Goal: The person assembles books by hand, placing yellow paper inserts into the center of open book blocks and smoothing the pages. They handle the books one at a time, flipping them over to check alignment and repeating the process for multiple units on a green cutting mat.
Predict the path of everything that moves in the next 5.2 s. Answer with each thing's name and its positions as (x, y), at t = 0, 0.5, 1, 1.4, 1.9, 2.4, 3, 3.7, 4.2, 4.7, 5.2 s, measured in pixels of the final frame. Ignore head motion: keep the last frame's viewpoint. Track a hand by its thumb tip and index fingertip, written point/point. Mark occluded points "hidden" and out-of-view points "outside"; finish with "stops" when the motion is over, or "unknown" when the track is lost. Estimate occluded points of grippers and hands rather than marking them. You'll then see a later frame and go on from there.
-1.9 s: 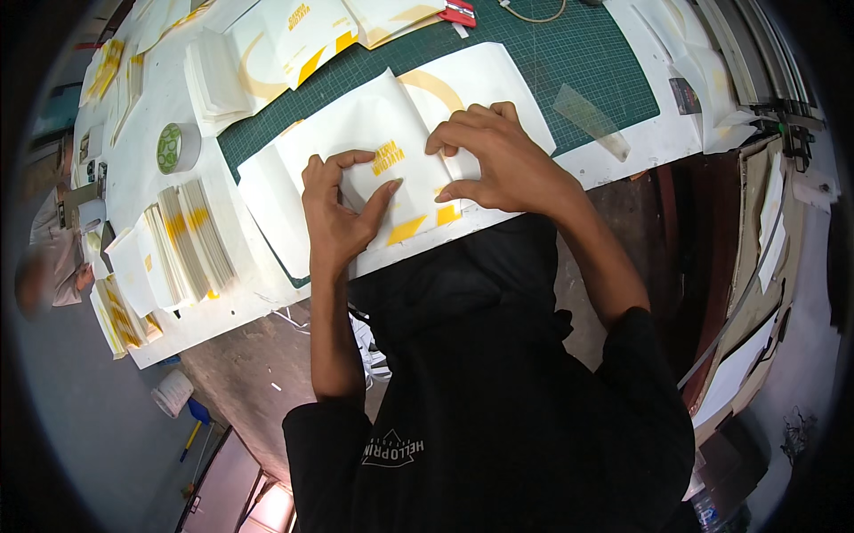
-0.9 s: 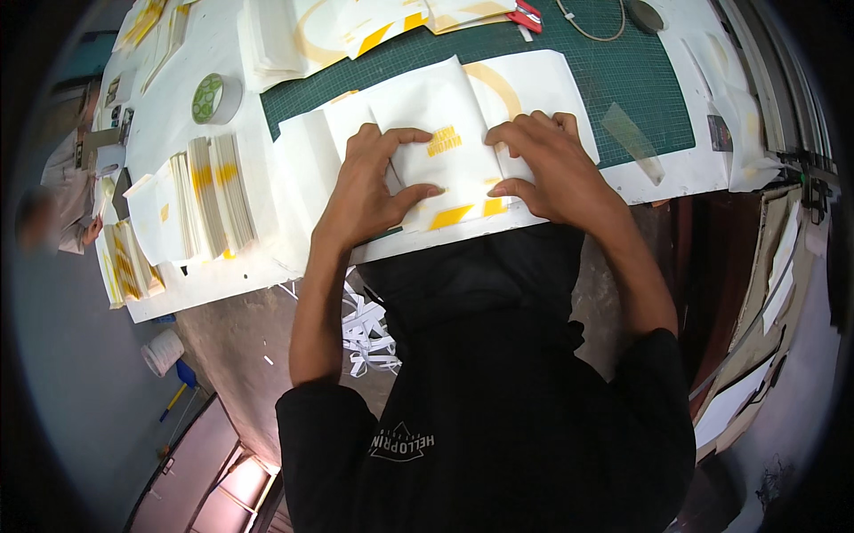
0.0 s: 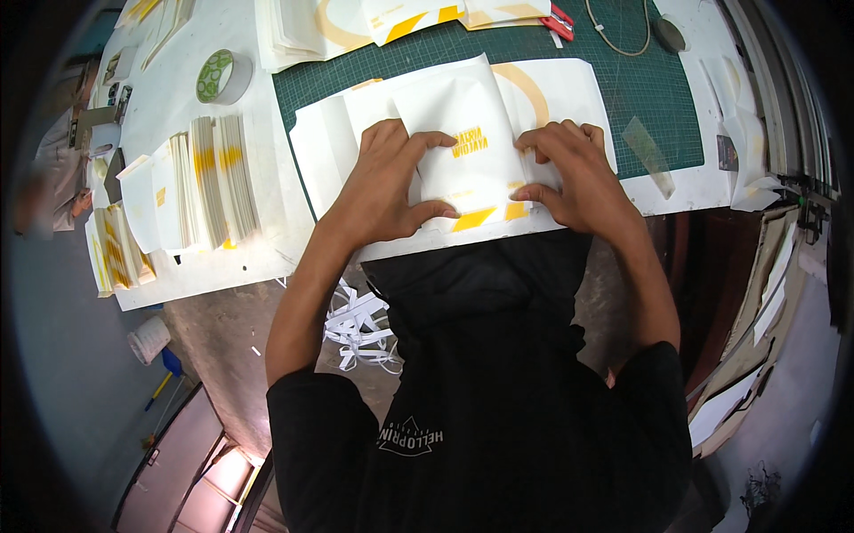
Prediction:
clear plastic creasing strip: (649, 156) (649, 156) (649, 156) (649, 156) (649, 156) (649, 156) (649, 156) (643, 149) (516, 188) (519, 162) (500, 68)
left hand: (450, 214)/(448, 143) (446, 211)/(437, 128) (449, 217)/(427, 115) (449, 219)/(426, 118) (449, 219)/(423, 120) (448, 221)/(424, 122) (446, 228)/(427, 128) (443, 223)/(424, 126) (437, 219)/(423, 119) (445, 223)/(428, 127) unknown
right hand: (521, 197)/(521, 148) (521, 199)/(522, 150) (516, 180)/(528, 122) (515, 181)/(529, 127) (474, 89)/(499, 49) (476, 80)/(501, 51) (482, 87)/(509, 66) (607, 154)/(644, 130) (525, 203)/(519, 173) (530, 180)/(525, 154) (513, 84)/(506, 71)

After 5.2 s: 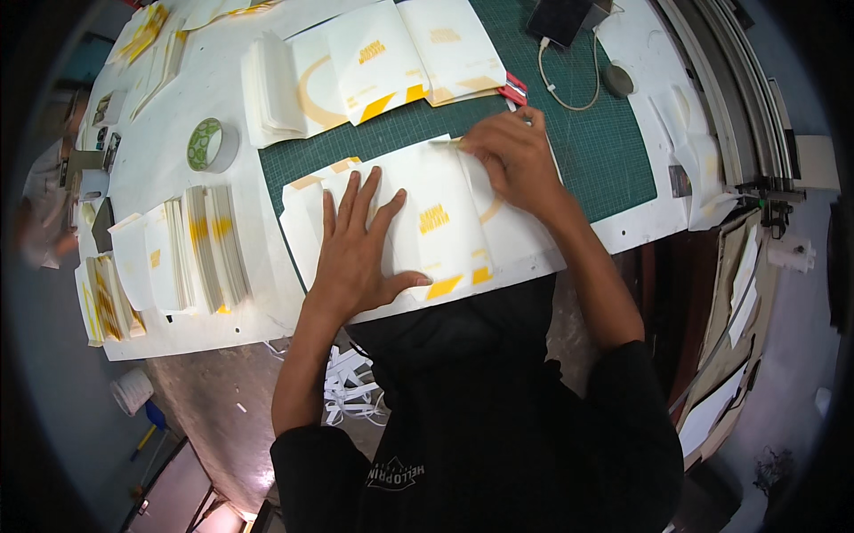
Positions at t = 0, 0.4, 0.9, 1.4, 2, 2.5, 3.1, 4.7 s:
white paper sheet with yellow print: (399, 228) (399, 227) (400, 226) (395, 233) (427, 217) (434, 213) (410, 227) outside
clear plastic creasing strip: (460, 143) (492, 300) (441, 126) (595, 186) stops
right hand: (473, 153)/(466, 142) (513, 294)/(497, 292) (457, 134)/(456, 127) (474, 286)/(472, 247) (518, 259)/(527, 264) (523, 266)/(544, 261) (564, 256)/(562, 240) unknown

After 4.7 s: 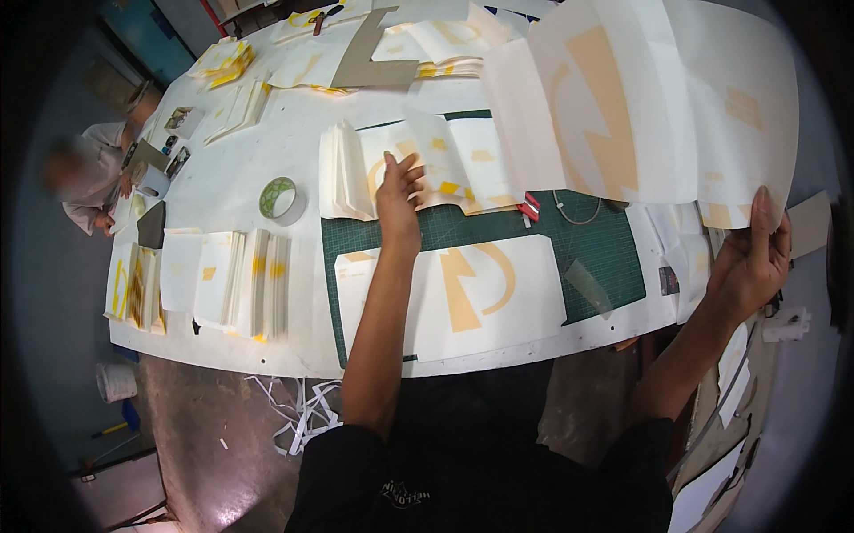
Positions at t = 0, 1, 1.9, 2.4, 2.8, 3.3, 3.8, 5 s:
white paper sheet with yellow print: (640, 113) (422, 165) stops
white paper sheet with yellow print: (451, 298) (451, 298) (451, 298) (451, 298) (451, 298) (456, 294) (433, 299) (432, 304)
red utility knife: (530, 207) hidden (546, 165) (527, 175) stops
left hand: (399, 158)/(418, 159) (492, 235)/(485, 207) (474, 206)/(462, 173) (460, 264)/(458, 240) (459, 289)/(455, 262) (459, 288)/(456, 263) (459, 295)/(456, 259) (464, 289)/(466, 282)
right hand: (762, 206)/(764, 191) (516, 171)/(519, 169) (549, 199)/(556, 199) (533, 252)/(536, 230) (532, 262)/(534, 236) (528, 265)/(542, 253) (477, 338)/(486, 308) (495, 297)/(499, 271)

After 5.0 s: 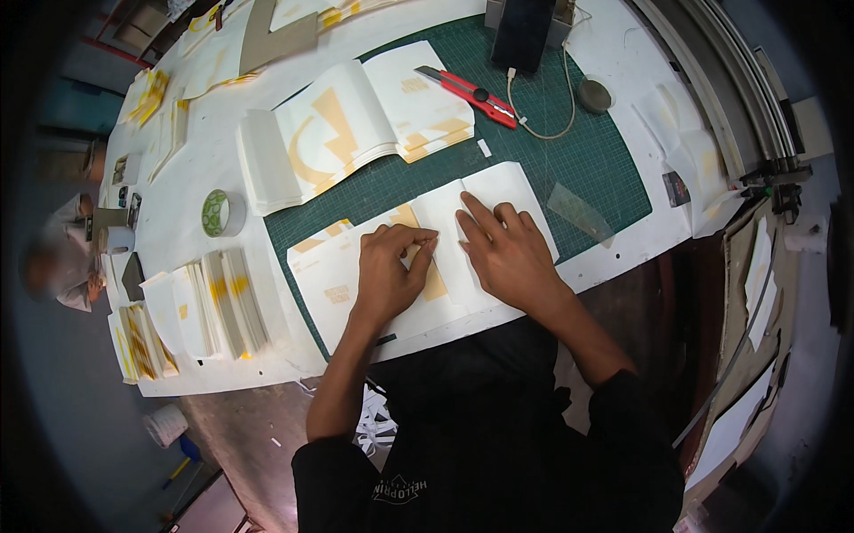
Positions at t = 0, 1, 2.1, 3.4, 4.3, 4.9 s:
clear plastic creasing strip: (579, 215) (579, 215) (579, 215) (503, 259) (516, 313) (598, 239)
left hand: (431, 246)/(431, 237) (442, 206)/(428, 184) (444, 203)/(444, 195) (445, 205)/(443, 196) (445, 203)/(441, 195) (440, 186)/(433, 180)
right hand: (469, 246)/(466, 216) (471, 246)/(470, 218) (465, 183)/(469, 163) (515, 266)/(508, 240) (543, 308)/(525, 301) (481, 310)/(474, 277)

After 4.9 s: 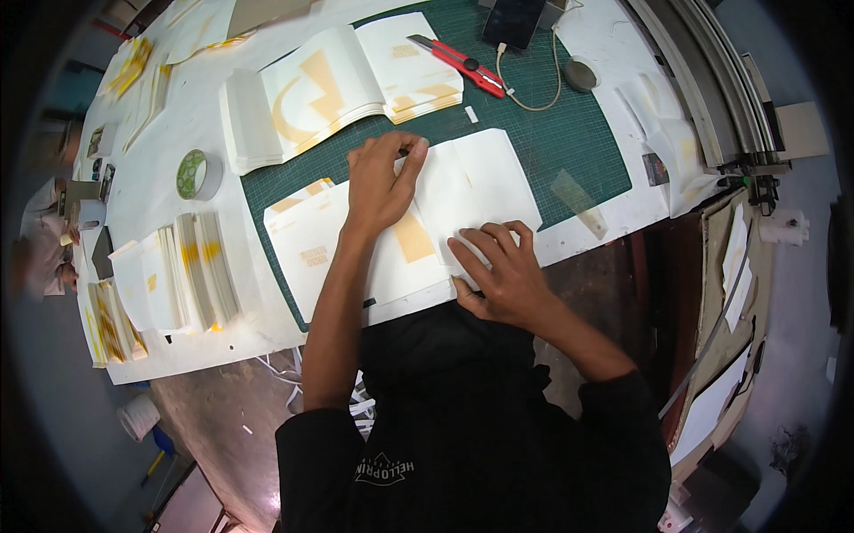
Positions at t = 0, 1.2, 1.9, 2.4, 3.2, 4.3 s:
white paper sheet with yellow print: (384, 232) (414, 217) (377, 147) (349, 165) (400, 225) (371, 230)
left hand: (425, 149)/(418, 145) (453, 155)/(437, 122) (225, 66)/(254, 55) (205, 216)/(212, 200) (423, 238)/(417, 214) (406, 232)/(365, 186)
right hand: (463, 276)/(457, 240) (515, 223)/(523, 212) (502, 320)/(466, 233) (497, 209)/(490, 203) (494, 192)/(496, 190) (458, 260)/(472, 238)

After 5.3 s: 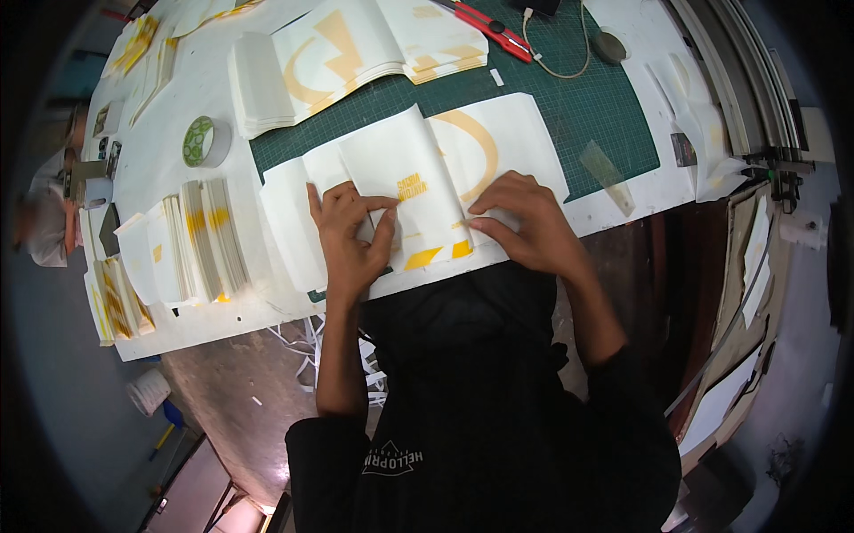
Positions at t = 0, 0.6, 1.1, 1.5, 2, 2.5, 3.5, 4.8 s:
left hand: (388, 217)/(392, 204) (380, 219)/(389, 208) (380, 217)/(389, 206) (381, 218)/(388, 206) (402, 251)/(391, 206) (404, 250)/(393, 204) (402, 249)/(387, 197) (399, 251)/(380, 191)
right hand: (476, 223)/(478, 213) (457, 234)/(470, 215) (459, 231)/(470, 216) (464, 233)/(469, 211) (469, 230)/(474, 207) (472, 229)/(475, 205) (470, 229)/(471, 199) (421, 127)/(440, 116)

